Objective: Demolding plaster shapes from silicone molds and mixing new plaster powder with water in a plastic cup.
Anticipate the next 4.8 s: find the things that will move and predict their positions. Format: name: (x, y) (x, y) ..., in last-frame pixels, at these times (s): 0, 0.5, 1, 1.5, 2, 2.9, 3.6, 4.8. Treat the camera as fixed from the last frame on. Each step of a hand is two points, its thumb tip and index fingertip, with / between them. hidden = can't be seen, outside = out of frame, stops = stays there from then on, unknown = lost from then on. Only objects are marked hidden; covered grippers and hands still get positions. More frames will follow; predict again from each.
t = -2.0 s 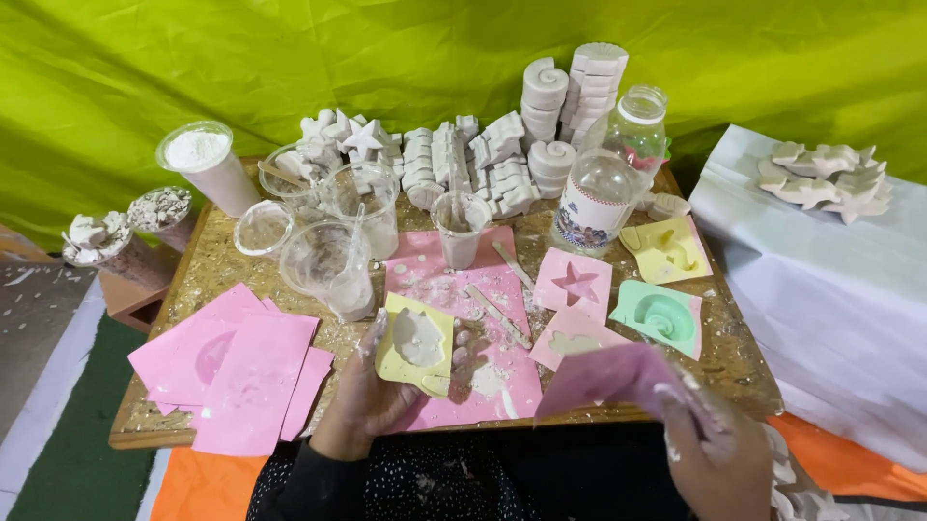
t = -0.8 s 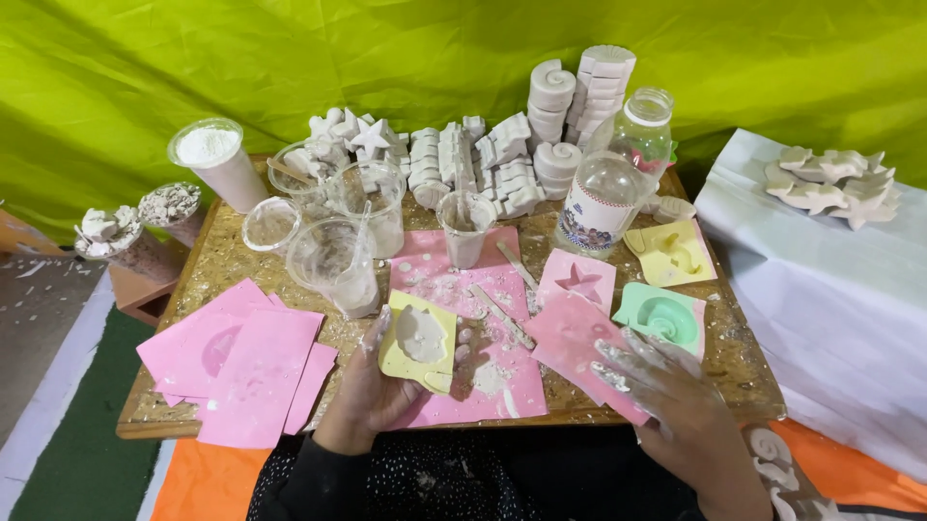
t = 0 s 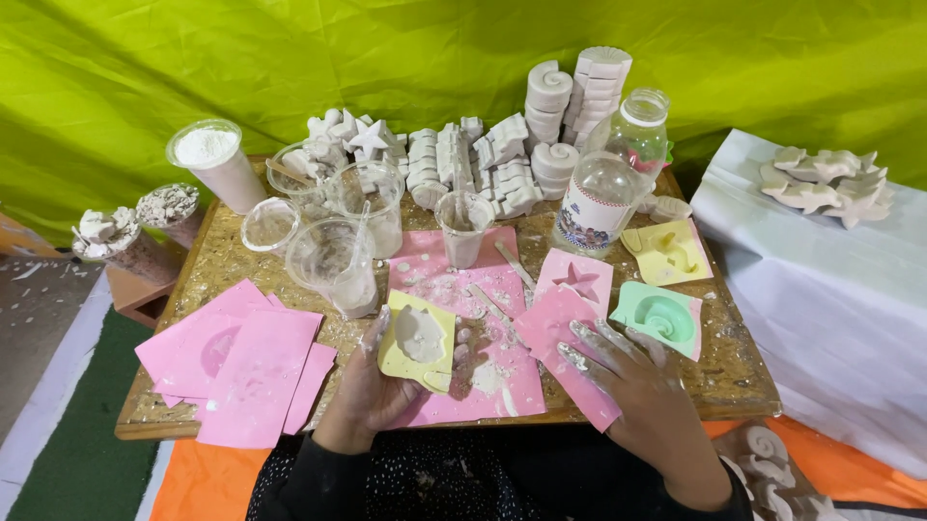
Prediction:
pink sheet: (571, 352) (560, 342) (629, 328) (720, 301) (909, 259) (910, 265) (825, 253) (808, 257)
pink silicone mold filled with plaster: hidden hidden (619, 342) (732, 307) (905, 268) (913, 258) (819, 244) (813, 247)
left hand: (382, 311)/(464, 320) (382, 311)/(454, 316) (379, 312)/(463, 320) (380, 313)/(459, 318) (384, 312)/(446, 312) stops
right hand: (596, 394)/(566, 348) (617, 391)/(553, 341) (639, 353)/(651, 342) (782, 306)/(748, 270) outside outside (852, 261)/(818, 255) (523, 312)/(539, 295)

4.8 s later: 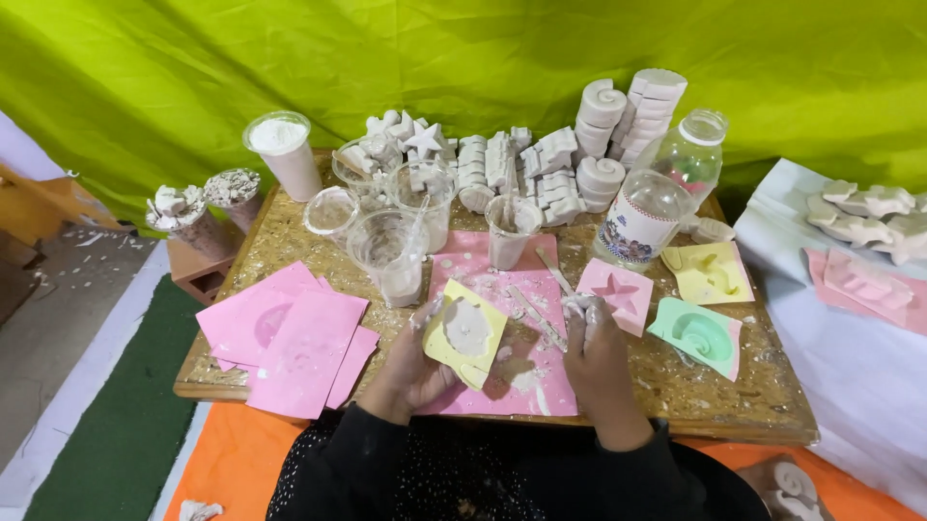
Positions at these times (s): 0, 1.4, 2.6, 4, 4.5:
yellow silicone shell mold: (465, 333) (526, 323) (527, 322) (535, 307) (510, 312)
plaster scallop shell: (466, 327) (526, 320) (529, 318) (534, 315) (525, 323)
left hand: (441, 298)/(495, 310) (495, 304)/(497, 303) (497, 302)/(482, 319) (499, 310)/(498, 311) (471, 293)/(516, 292)
right hand: (566, 311)/(581, 299) (564, 319)/(567, 323) (565, 314)/(562, 311) (572, 320)/(582, 321) (519, 357)/(519, 350)

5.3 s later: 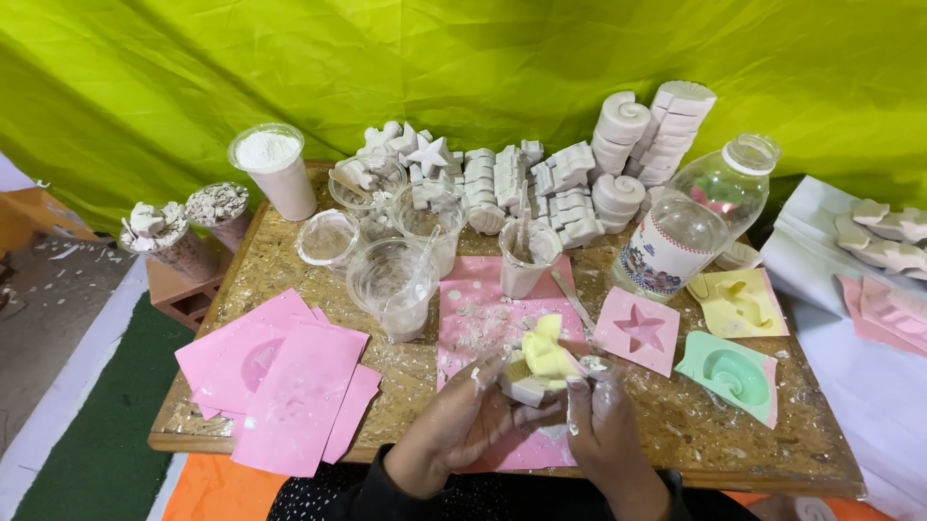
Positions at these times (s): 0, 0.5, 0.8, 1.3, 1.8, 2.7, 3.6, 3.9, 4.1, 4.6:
yellow silicone shell mold: (547, 352) (635, 332) (469, 395) (311, 337) (308, 358) stops
plaster scallop shell: (527, 385) (513, 365) (516, 357) (513, 356) (513, 368) (510, 365) (544, 371) (546, 361) (540, 354) (509, 339)
left hand: (504, 352)/(549, 351) (479, 336)/(528, 341) (478, 331)/(519, 337) (470, 369)/(505, 380) (478, 333)/(516, 350) (487, 355)/(497, 324) (527, 407)/(522, 336) (530, 400)/(524, 337) (529, 389)/(522, 336) (507, 367)/(494, 323)
right hand: (572, 379)/(558, 351) (646, 373)/(676, 357) (480, 449)/(486, 437) (317, 391)/(303, 369) (506, 405)/(539, 358) (526, 406)/(536, 349) (559, 400)/(574, 344) (560, 391)/(579, 342) (552, 382)/(566, 335) (588, 384)/(576, 337)

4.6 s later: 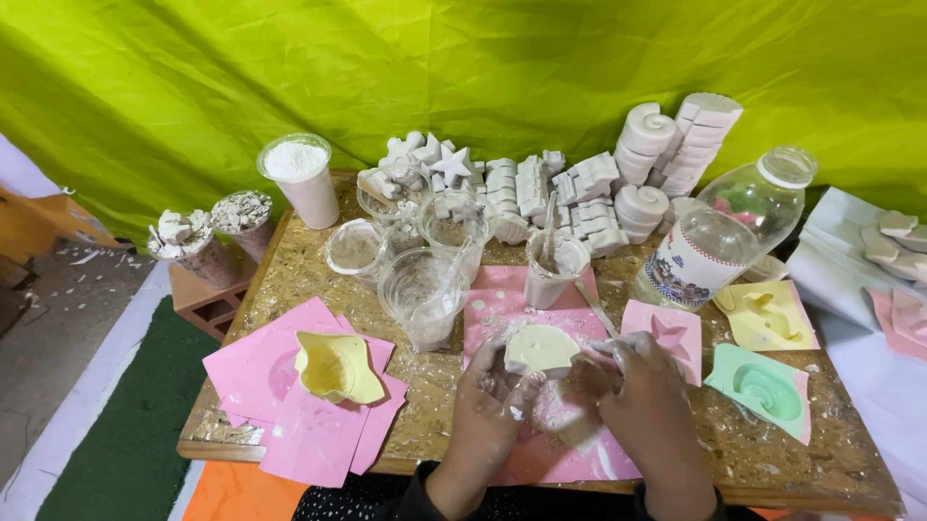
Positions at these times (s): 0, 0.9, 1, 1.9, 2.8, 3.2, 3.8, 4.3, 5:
plaster scallop shell: (540, 350) (552, 364) (550, 364) (549, 391) (552, 392) (549, 396) (551, 385) (548, 365) (533, 349)
flat scraping stick: (594, 352) (586, 352) (586, 352) (580, 369) (583, 358) (583, 364) (595, 366) (589, 354) (570, 383)
left hand: (539, 379)/(524, 334) (537, 381)/(530, 330) (529, 375)/(529, 332) (518, 357)/(566, 384) (523, 365)/(564, 377) (521, 365)/(565, 383) (514, 366)/(567, 377) (522, 375)/(525, 332) (516, 364)/(523, 323)
right hand: (617, 396)/(604, 348) (597, 374)/(596, 364) (602, 369)/(597, 365) (605, 386)/(604, 372) (607, 377)/(608, 364) (606, 382)/(612, 379) (616, 385)/(639, 372) (605, 376)/(611, 356) (594, 388)/(592, 388)

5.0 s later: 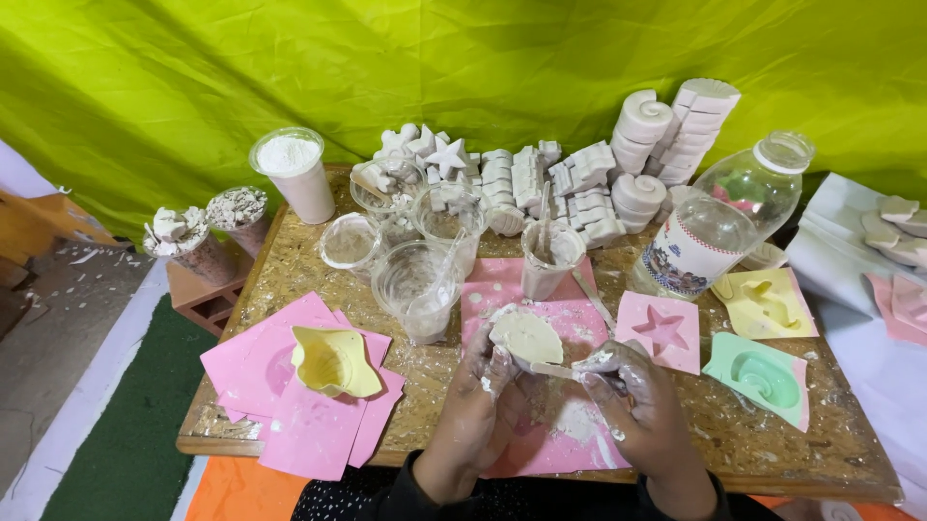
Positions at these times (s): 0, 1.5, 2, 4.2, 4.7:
plaster scallop shell: (527, 339) (555, 355) (565, 356) hidden hidden
flat scraping stick: (565, 372) hidden (570, 350) stops
left hand: (509, 353)/(517, 313) (558, 399)/(521, 340) (572, 406)/(524, 343) (609, 396)/(593, 335) (543, 356)/(540, 354)
right hand: (589, 376)/(587, 376) (593, 378)/(579, 342) (567, 383)/(574, 330) (726, 183)/(742, 171) (829, 251)/(851, 288)

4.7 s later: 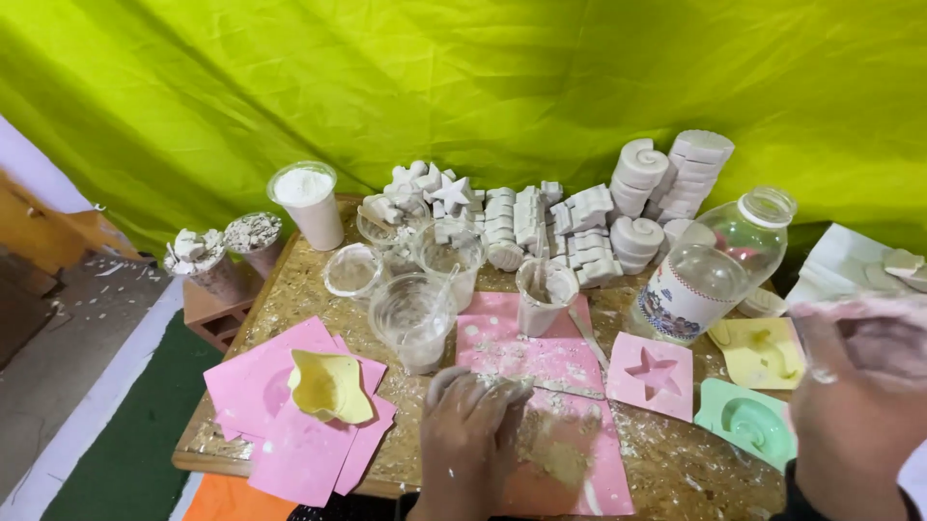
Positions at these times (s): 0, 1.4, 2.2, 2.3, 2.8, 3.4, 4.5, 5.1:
small plaster-coated plastic cup: (543, 297) (507, 401) (500, 414) (500, 411) (488, 396) stops
plaster-coated stirrer: (540, 265) (518, 416) (508, 411) (507, 410) (495, 388) (501, 397) (495, 389) (495, 389)
clear plastic spoon: (439, 300) (439, 300) (439, 300) (439, 300) (439, 300) (427, 308) (430, 318) (433, 319)
left hand: (523, 393)/(520, 391) (517, 428)/(506, 378) (503, 428)/(484, 370) (505, 425)/(483, 365) (510, 422)/(495, 378) (506, 414)/(501, 378) (499, 413)/(478, 370) (500, 412)/(479, 372)
right hand: (810, 302)/(832, 340) (510, 417)/(503, 347) (522, 430)/(511, 398) (527, 427)/(517, 398) (536, 338)/(530, 324) (444, 305)/(447, 290) (446, 316)/(437, 286) (442, 317)/(431, 287)

